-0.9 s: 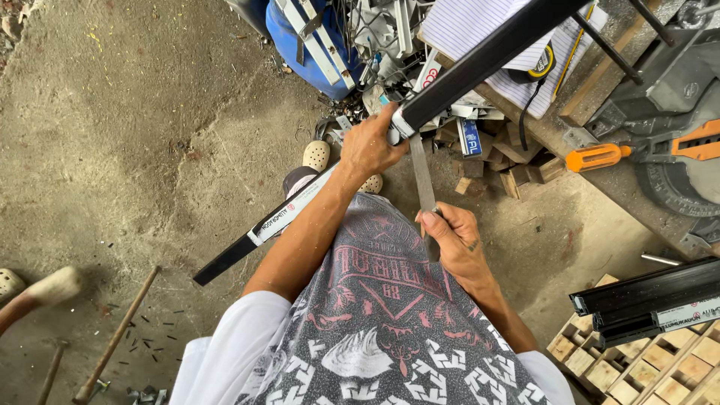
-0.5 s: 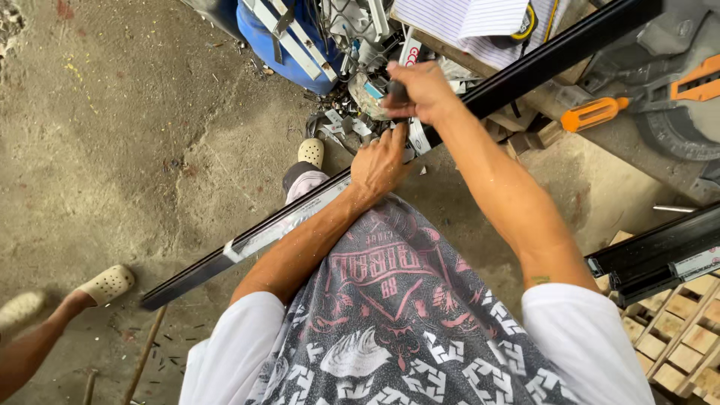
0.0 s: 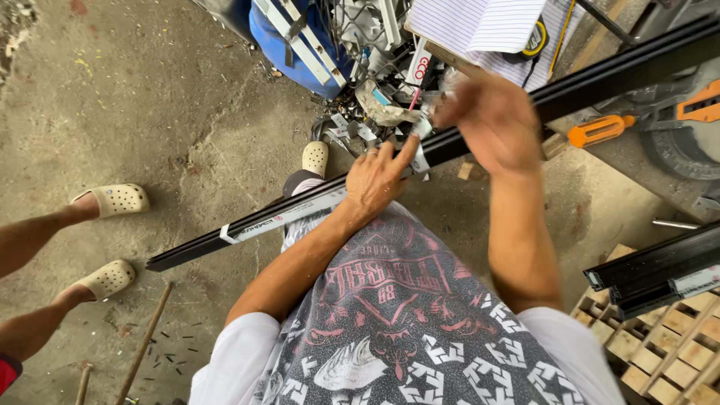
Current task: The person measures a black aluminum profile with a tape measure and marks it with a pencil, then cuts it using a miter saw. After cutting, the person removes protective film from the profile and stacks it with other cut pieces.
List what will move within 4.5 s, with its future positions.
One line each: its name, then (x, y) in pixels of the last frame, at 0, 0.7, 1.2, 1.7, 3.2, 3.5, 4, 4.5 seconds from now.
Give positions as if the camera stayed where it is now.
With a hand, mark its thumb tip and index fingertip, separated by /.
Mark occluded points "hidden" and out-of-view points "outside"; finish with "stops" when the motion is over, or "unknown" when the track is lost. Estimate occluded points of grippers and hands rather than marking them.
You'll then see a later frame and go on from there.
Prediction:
black aluminum profile bundle: (419, 154) (422, 156) (423, 166) (416, 145) (425, 122) (434, 139) (430, 142) (423, 144)
left hand: (403, 178)/(416, 136) (419, 182)/(426, 134) (414, 187)/(418, 139) (411, 175)/(421, 124) (415, 159)/(405, 98) (425, 166)/(423, 124) (429, 172)/(432, 116) (421, 168)/(424, 129)
right hand: (491, 120)/(465, 103) (530, 145)/(499, 86) (526, 173)/(497, 113) (485, 178)/(459, 97) (410, 154)/(406, 130) (433, 160)/(435, 101) (448, 158)/(496, 132) (454, 140)/(462, 134)

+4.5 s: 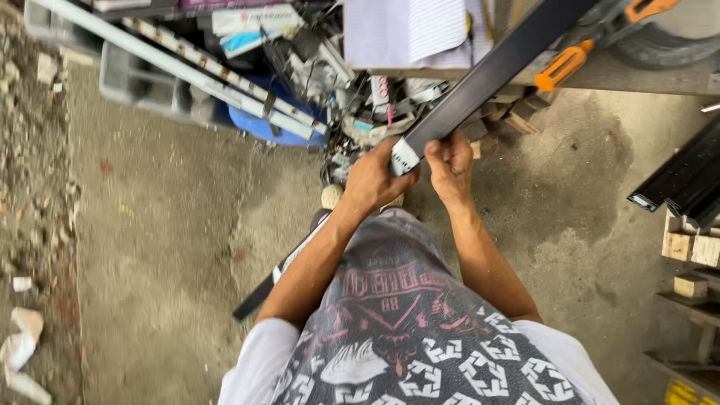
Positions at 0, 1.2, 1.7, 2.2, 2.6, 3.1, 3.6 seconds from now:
black aluminum profile bundle: (405, 155) (358, 174) (331, 174) (337, 170) (376, 172) (308, 161) (266, 116)
left hand: (414, 175)/(401, 141) (354, 195)/(352, 173) (339, 191)/(328, 165) (345, 191)/(339, 160) (241, 184)/(262, 184) (173, 140)/(201, 108) (205, 88)/(233, 78)
right hand: (428, 140)/(435, 131) (379, 141)/(402, 128) (354, 150)/(372, 108) (357, 134)/(379, 113) (636, 182)/(618, 167) (521, 207)/(504, 198) (292, 169)/(295, 116)

